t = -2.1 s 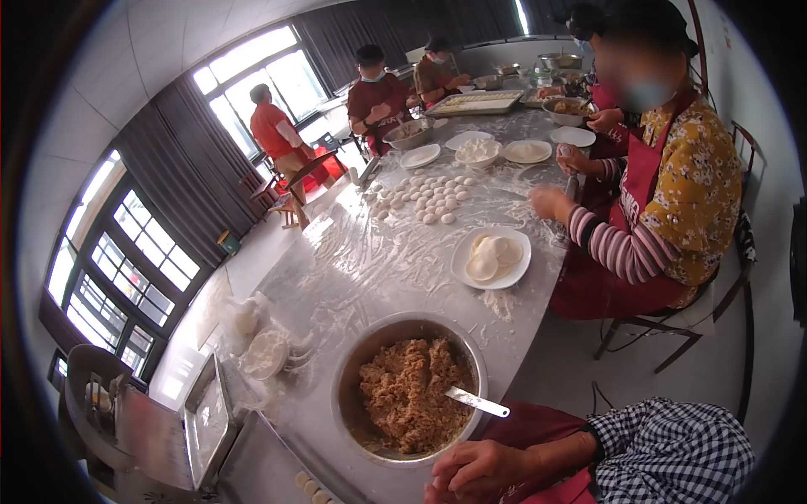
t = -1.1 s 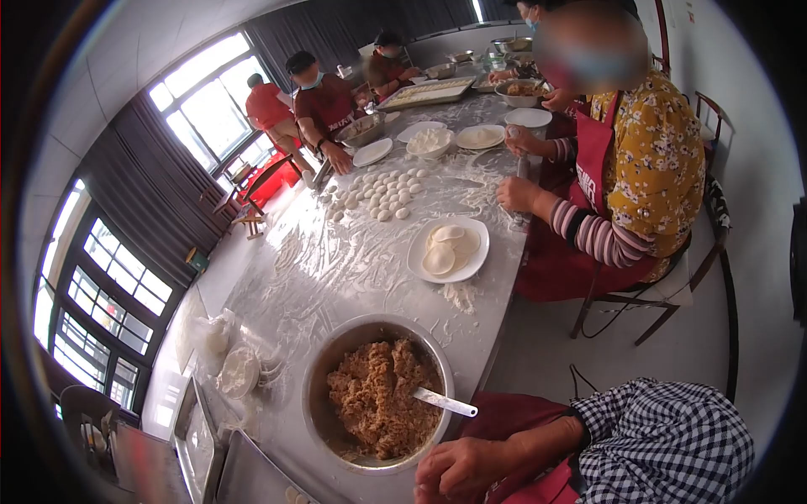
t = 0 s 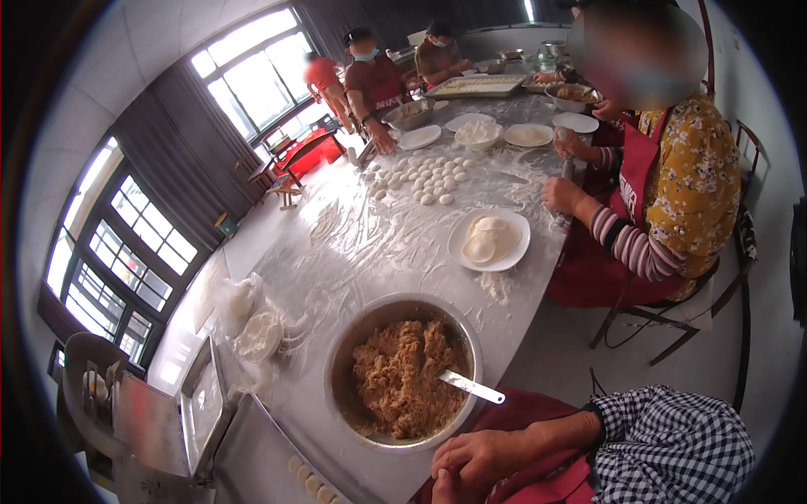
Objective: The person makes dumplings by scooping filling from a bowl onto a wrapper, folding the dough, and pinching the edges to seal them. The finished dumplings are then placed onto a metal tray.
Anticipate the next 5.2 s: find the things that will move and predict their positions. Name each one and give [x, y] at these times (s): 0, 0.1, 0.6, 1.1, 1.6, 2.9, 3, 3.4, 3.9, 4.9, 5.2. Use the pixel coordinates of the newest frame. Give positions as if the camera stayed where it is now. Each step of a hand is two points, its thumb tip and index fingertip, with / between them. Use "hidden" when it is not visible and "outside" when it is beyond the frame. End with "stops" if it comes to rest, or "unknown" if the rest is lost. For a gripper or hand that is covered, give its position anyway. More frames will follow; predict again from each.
folded dumpling: hidden hidden hidden hidden hidden [434, 469] [436, 474] [439, 477] [393, 498] outside [264, 479]
right hand: [464, 486]/[476, 473] [468, 489]/[482, 472] [471, 492]/[482, 474] [458, 479]/[458, 473] [440, 467]/[435, 462] [424, 473]/[414, 458] [426, 473]/[417, 457] [431, 475]/[422, 462] [450, 475]/[442, 466] [455, 497]/[440, 492] [475, 466]/[466, 461]

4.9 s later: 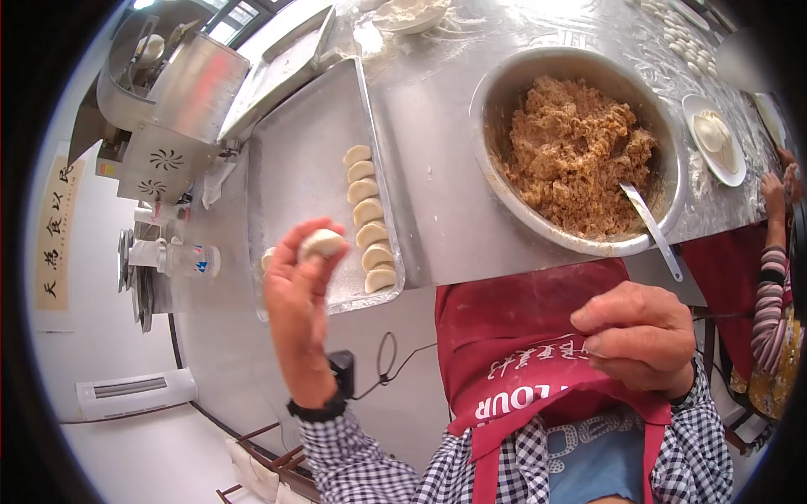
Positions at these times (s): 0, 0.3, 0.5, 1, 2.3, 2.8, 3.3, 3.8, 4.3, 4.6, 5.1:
folded dumpling: [323, 246] [308, 154] [332, 139] [354, 143] stops
flat metal filling spatula: [651, 229] [651, 229] [651, 229] [651, 229] [651, 229] [651, 229] [651, 229] [651, 229] [646, 213] [662, 200] [636, 190]
round dumpling wrapper: hidden hidden hidden hidden hidden [715, 128] [718, 140] [627, 243] [550, 276] [553, 283] [543, 280]
left hand: [321, 249]/[322, 218] [304, 153]/[310, 137] [330, 133]/[331, 127] [345, 142]/[353, 132] [306, 155]/[312, 142] [377, 262]/[383, 240] [530, 292]/[541, 264] [599, 250]/[608, 219] [551, 276]/[545, 250] [554, 283]/[546, 260] [542, 280]/[538, 259]
right hand: [589, 359]/[594, 342] [656, 344]/[668, 331] [695, 305]/[707, 288] [699, 256]/[704, 246] [724, 139]/[727, 133] [708, 125]/[705, 124] [727, 131]/[728, 129] [664, 259]/[655, 224] [660, 255]/[663, 240] [670, 207]/[674, 195] [657, 190]/[656, 179]

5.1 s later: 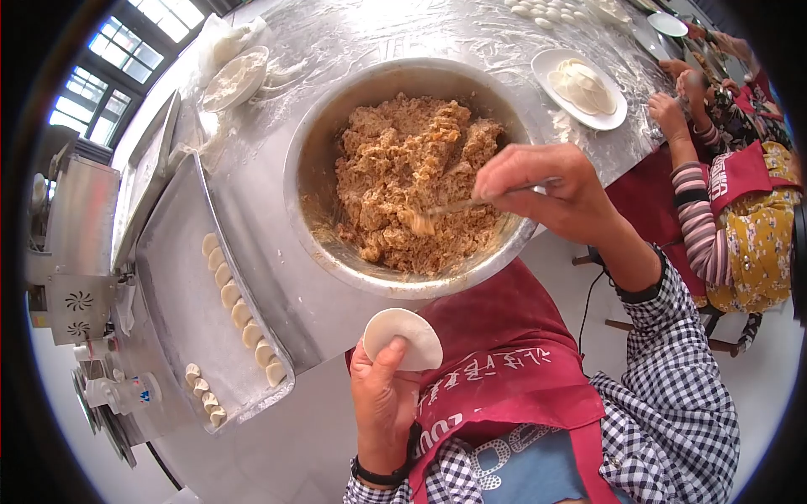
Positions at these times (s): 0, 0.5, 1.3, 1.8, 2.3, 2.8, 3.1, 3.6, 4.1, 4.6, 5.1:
flat metal filling spatula: [477, 202] [488, 231] [431, 332] [434, 342] [440, 321] [451, 343] [453, 326] [501, 241] [498, 260] [480, 252] [441, 328]
round dumpling wrapper: [402, 339] [404, 335] [400, 328] [397, 329] [401, 329] [399, 331] [406, 342] [404, 336] [412, 328] stops
left hand: [399, 342]/[392, 318] [373, 327]/[383, 310] [360, 326]/[387, 299] [356, 328]/[383, 302] [358, 327]/[385, 301] [355, 329]/[383, 305] [365, 328]/[388, 313] [366, 327]/[387, 307] [374, 317]/[394, 299] [374, 315]/[393, 295] [372, 317]/[396, 292]
right hand: [495, 199]/[488, 189] [498, 232]/[485, 227] [483, 368]/[474, 359] [490, 372]/[483, 365] [497, 360]/[489, 350] [497, 341]/[488, 333] [499, 304]/[487, 301] [537, 246]/[533, 237] [535, 261]/[528, 252] [516, 238]/[504, 233] [501, 342]/[493, 332]

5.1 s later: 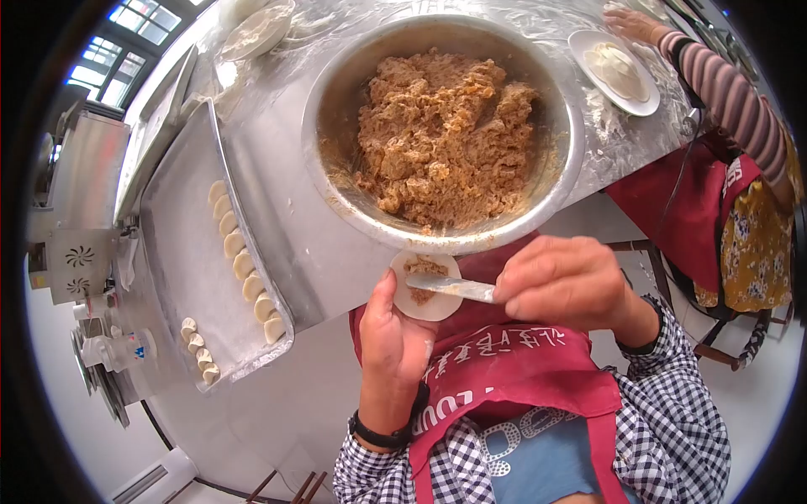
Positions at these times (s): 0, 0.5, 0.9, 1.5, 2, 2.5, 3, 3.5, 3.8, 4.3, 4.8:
flat metal filling spatula: [464, 289] [531, 169] [542, 202] stops
round dumpling wrapper: [425, 285] [421, 292] [429, 306] [439, 318] [406, 315] [417, 315] [416, 315] [416, 314] [422, 318] stops
left hand: [384, 274]/[412, 250] [378, 281]/[405, 258] [393, 290]/[421, 263] [474, 347]/[447, 277] [423, 327]/[409, 284] [436, 323]/[410, 275] [443, 327]/[409, 267] [442, 316]/[410, 267] [445, 323]/[411, 271] [444, 322]/[422, 267] [442, 321]/[423, 274]
right hand: [529, 311]/[521, 298] [562, 201]/[560, 184] [519, 336]/[512, 318] [459, 316]/[465, 305] [446, 306]/[450, 279] [441, 316]/[450, 291] [434, 316]/[438, 277] [433, 313]/[444, 297] [435, 311]/[443, 297] [435, 328]/[442, 300] [436, 319]/[441, 297]

